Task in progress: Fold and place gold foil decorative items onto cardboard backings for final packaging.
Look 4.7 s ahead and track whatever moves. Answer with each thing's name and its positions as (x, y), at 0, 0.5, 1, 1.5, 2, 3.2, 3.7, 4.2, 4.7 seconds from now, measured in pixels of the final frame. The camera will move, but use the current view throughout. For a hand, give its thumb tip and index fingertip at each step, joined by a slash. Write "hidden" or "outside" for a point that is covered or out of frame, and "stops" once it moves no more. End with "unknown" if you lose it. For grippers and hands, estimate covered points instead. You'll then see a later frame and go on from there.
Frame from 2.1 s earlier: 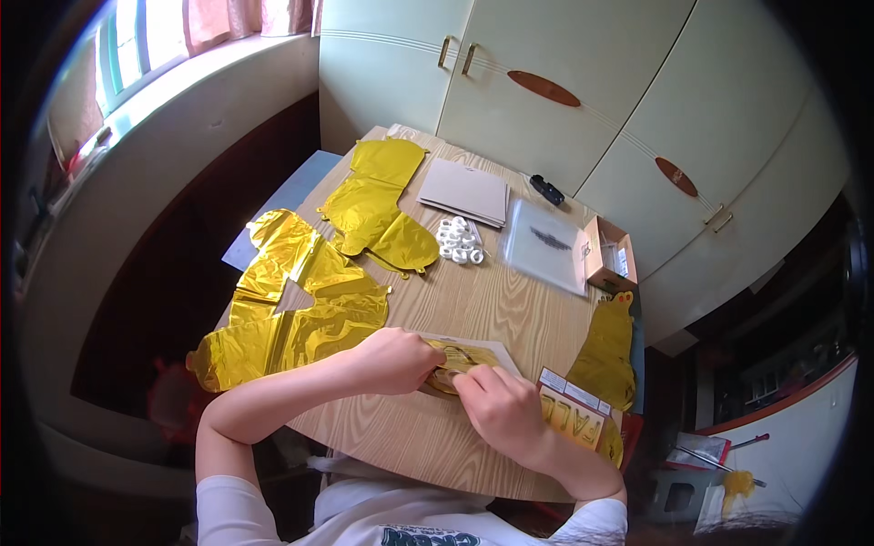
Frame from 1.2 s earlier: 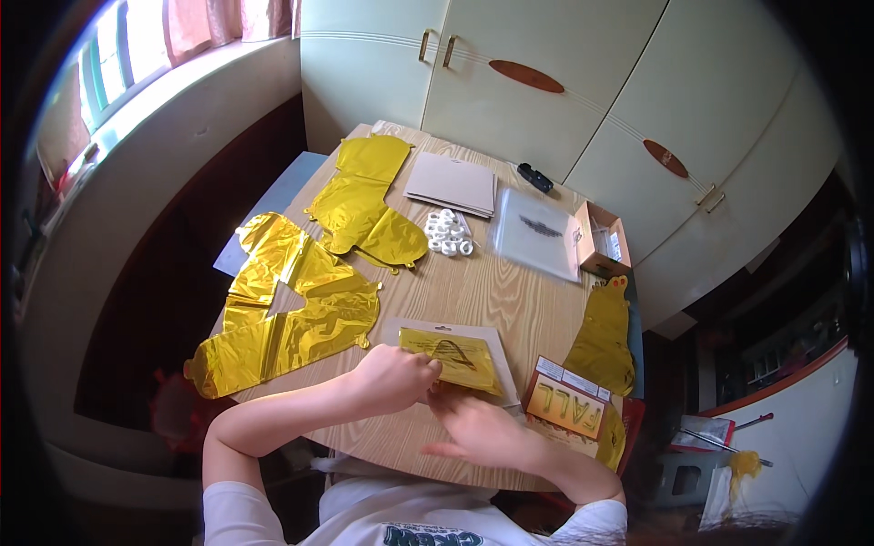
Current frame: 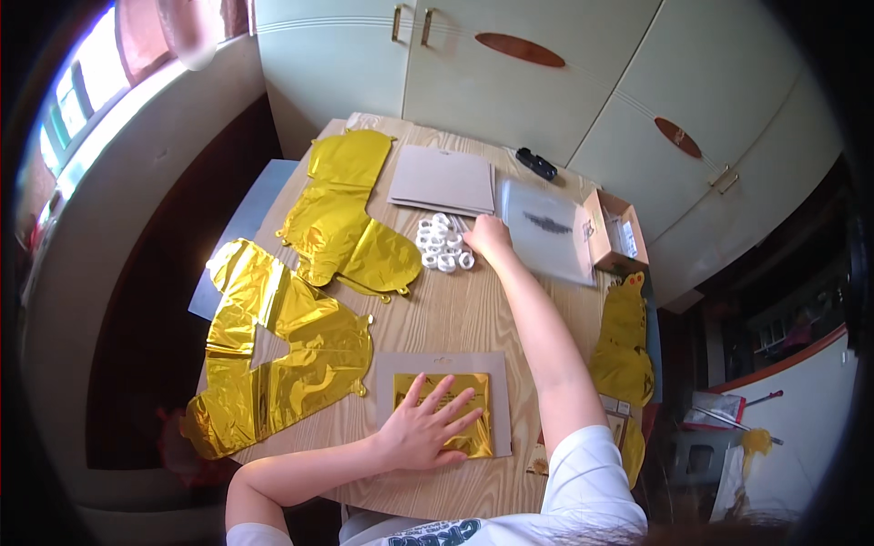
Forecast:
thin clear plastic straw: (466, 229) (485, 331) (508, 478) (513, 461) (508, 427) (504, 428) (508, 440) stops
right hand: (467, 236)/(474, 232) (533, 366)/(539, 364) (511, 494)/(518, 499) (508, 478)/(513, 486) (495, 452)/(503, 438) (496, 455)/(490, 445) (426, 492)/(421, 476) (387, 481)/(392, 476) (392, 482)/(394, 480)

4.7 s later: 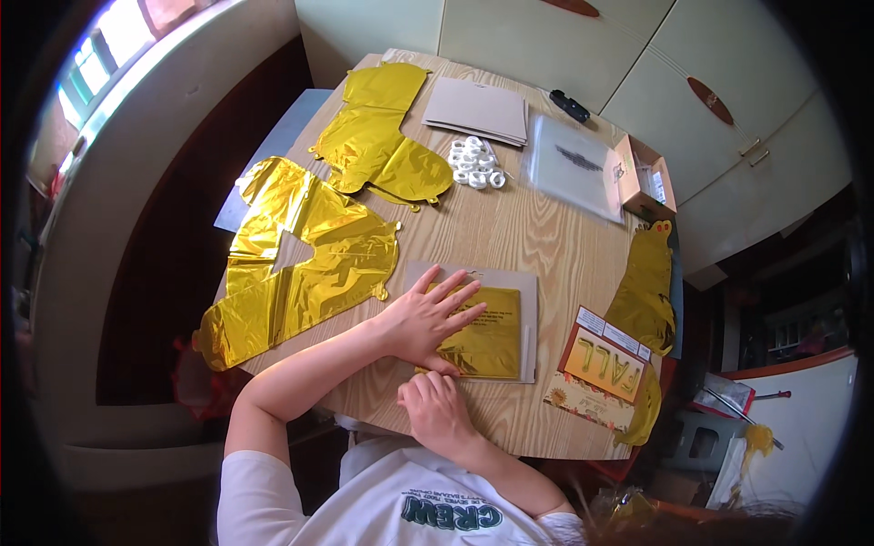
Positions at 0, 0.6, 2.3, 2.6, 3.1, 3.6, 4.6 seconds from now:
clear bag with folded gold foil and card: (472, 325) (470, 338) (458, 378) (457, 377) (456, 376) stops
left hand: (456, 374)/(483, 303) (447, 389)/(481, 315) (379, 412)/(377, 419) (379, 409)/(377, 416) (378, 409)/(380, 411) (376, 406)/(383, 397) (429, 455)/(413, 396)
right hand: (404, 400)/(406, 398) (650, 426)/(647, 428) (507, 437)/(515, 442) (507, 433)/(516, 442) (507, 426)/(516, 437) (516, 423)/(521, 418) (503, 436)/(494, 417)

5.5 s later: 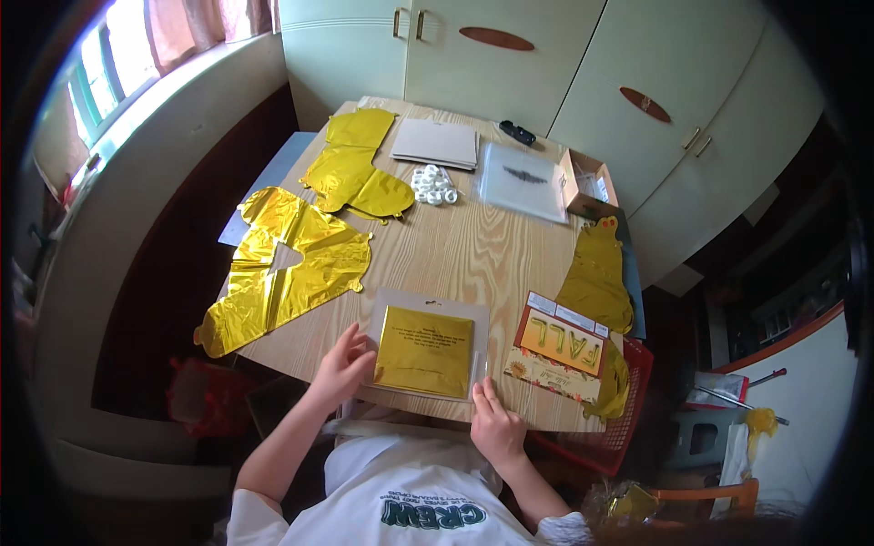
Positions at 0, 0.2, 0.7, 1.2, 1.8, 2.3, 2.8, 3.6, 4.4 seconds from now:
clear bag with folded gold foil and card: (427, 347) (429, 344) (454, 344) (452, 339) (463, 367) (675, 405) hidden hidden hidden
left hand: (376, 358)/(358, 327) (382, 333)/(380, 324) (389, 348)/(389, 331) (395, 324)/(400, 314) (418, 362)/(416, 356) (528, 425)/(562, 420) (436, 385)/(463, 377) (435, 386)/(461, 378) (440, 389)/(460, 384)
right hand: (484, 407)/(479, 387) (486, 408)/(481, 386) (509, 360)/(518, 342) (493, 350)/(496, 334) (530, 389)/(554, 364) (653, 444)/(665, 436) (577, 421)/(583, 419) unknown

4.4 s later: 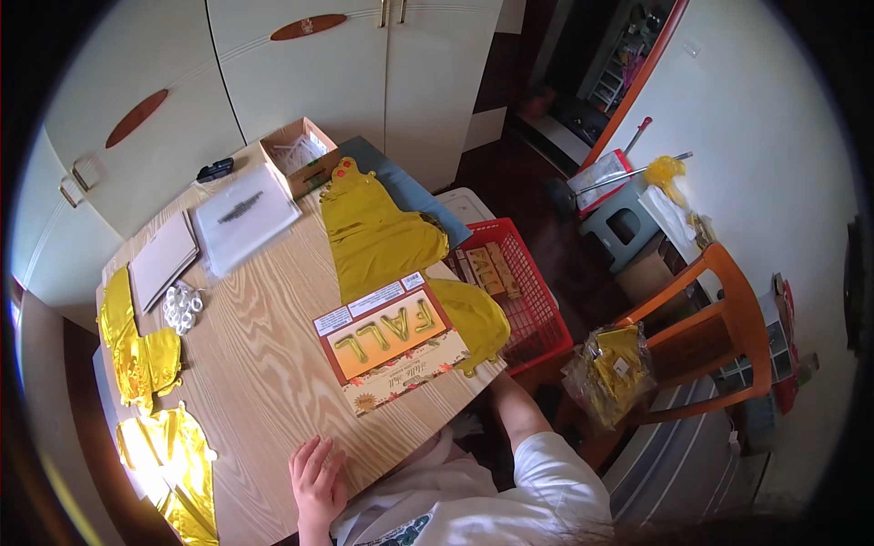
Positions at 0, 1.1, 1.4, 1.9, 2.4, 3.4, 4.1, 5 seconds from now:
left hand: (332, 472)/(339, 457) (414, 498)/(412, 468) (354, 512)/(362, 505) (321, 542)/(324, 535) (331, 531)/(322, 524) outside/(322, 545) outside (196, 477)/(182, 469)

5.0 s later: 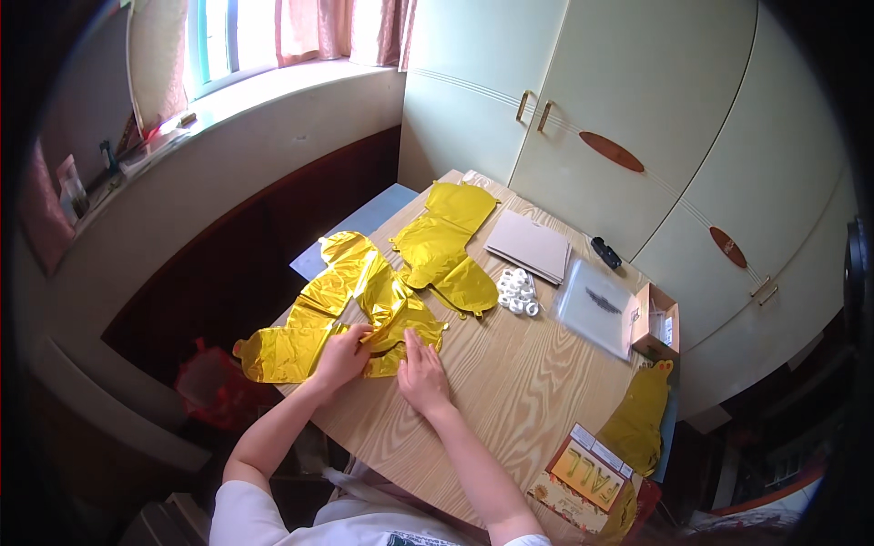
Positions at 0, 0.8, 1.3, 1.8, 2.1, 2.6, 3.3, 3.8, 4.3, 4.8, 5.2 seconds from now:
gold foil letter A balloon: (363, 328) (304, 247) (278, 237) (231, 217) (200, 197) (186, 184) (450, 363) (508, 396) (516, 398) (517, 414) (525, 398)
FALL printed cardboard backing: (583, 480) (583, 480) (583, 480) (583, 480) (583, 480) (583, 480) (583, 480) (583, 480) (586, 478) (582, 488) (664, 473)
left hand: (368, 345)/(367, 326) (250, 232)/(252, 236) (229, 169)/(228, 170) (183, 152)/(179, 158) (151, 134)/(147, 140) (155, 101)/(150, 106) (459, 440)/(479, 395) (464, 412)/(492, 381) (471, 438)/(489, 393) (471, 467)/(486, 421) unknown

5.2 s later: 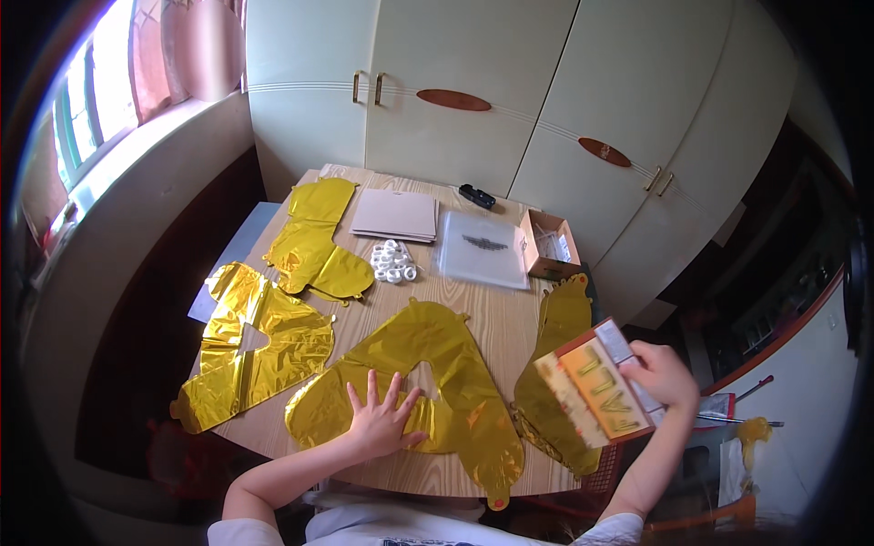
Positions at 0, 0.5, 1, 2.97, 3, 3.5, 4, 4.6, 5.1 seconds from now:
FALL printed cardboard backing: (598, 385) (460, 438) (370, 497) (412, 452) stops
gold foil letter L balloon: (553, 348) (553, 348) (553, 348) (572, 364) (572, 364) (572, 361) (448, 389) (415, 403) (431, 392)
right hand: (619, 370)/(618, 361) (469, 489)/(447, 476) (424, 471)/(416, 430) (529, 408)/(542, 382) (530, 407)/(541, 384) (534, 397)/(532, 389) (393, 462)/(391, 443) (466, 388)/(481, 361) (479, 370)/(490, 348)

